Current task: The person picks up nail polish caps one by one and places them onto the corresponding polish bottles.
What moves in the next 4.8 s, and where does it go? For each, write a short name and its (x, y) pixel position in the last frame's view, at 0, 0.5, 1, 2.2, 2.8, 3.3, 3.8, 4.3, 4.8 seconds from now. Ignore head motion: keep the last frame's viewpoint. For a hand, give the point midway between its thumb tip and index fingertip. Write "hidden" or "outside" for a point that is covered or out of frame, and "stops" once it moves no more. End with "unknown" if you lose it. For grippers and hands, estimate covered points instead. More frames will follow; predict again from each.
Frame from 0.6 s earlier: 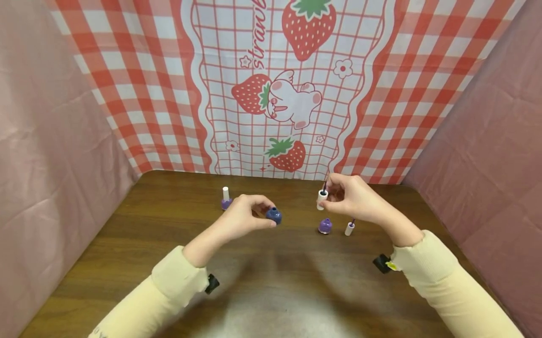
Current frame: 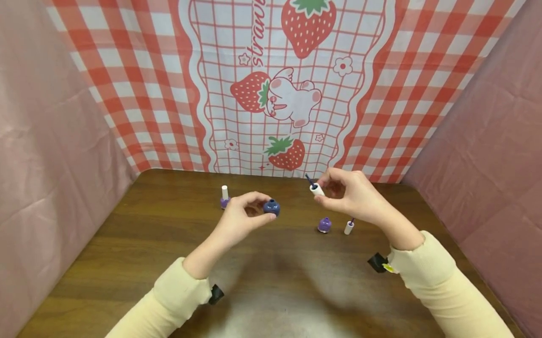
dark blue nail polish bottle: (271, 207) (275, 209) (279, 214) (277, 219) (278, 220) (280, 221) (283, 221) (286, 223) (288, 223)
white polish cap with blue brush: (318, 192) (315, 196) (319, 199) (314, 206) (313, 207) (311, 209) (308, 209) (304, 211) (302, 211)
left hand: (278, 208) (282, 210) (286, 214) (287, 219) (288, 220) (290, 221) (292, 221) stops
right hand: (323, 195) (317, 197) (322, 201) (315, 208) (314, 209) (313, 210) (309, 212) (307, 214) (304, 212)

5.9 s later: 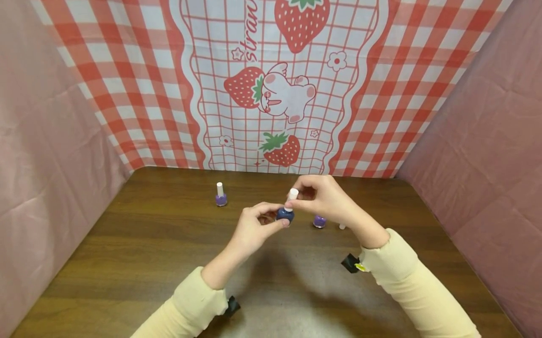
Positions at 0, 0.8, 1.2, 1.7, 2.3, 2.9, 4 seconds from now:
right hand: (294, 202) (295, 197) (289, 191) (291, 191) (293, 196) (296, 197) (293, 194)

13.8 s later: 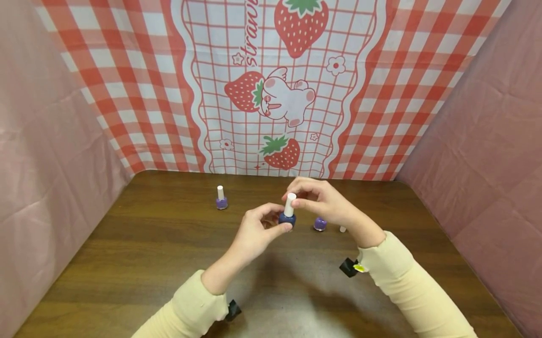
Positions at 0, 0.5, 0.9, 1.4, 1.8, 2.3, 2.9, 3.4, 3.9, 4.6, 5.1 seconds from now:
dark blue nail polish bottle: (287, 220) (287, 218) (289, 219) (287, 218) (287, 219) (287, 218) (288, 217) (285, 217) (277, 210) (242, 195) (219, 194)
white polish cap with blue brush: (290, 205) (290, 203) (291, 204) (288, 203) (290, 204) (290, 203) (290, 202) (288, 202) (277, 194) (240, 182) (216, 184)
left hand: (294, 217) (295, 217) (296, 217) (294, 216) (294, 217) (295, 216) (295, 215) (293, 215) (283, 207) (250, 193) (227, 192)
right hand: (293, 202) (294, 202) (297, 203) (290, 198) (291, 200) (292, 199) (292, 199) (290, 197) (300, 187) (346, 180) (365, 190)

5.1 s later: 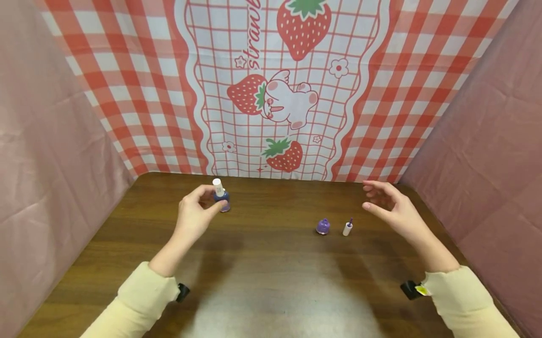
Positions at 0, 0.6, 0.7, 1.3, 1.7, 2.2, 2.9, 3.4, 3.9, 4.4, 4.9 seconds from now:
dark blue nail polish bottle: (221, 197) (206, 199) (206, 199) (202, 205) (202, 207) (204, 211) stops
white polish cap with blue brush: (218, 187) (202, 190) (201, 191) (199, 196) (199, 198) (201, 202) stops
left hand: (229, 195) (213, 197) (213, 198) (208, 203) (208, 206) (210, 209) (211, 209) (206, 206) (222, 207) (249, 209) (281, 210)
right hand: (368, 193) (369, 206) (367, 208) (360, 222) (354, 226) stops

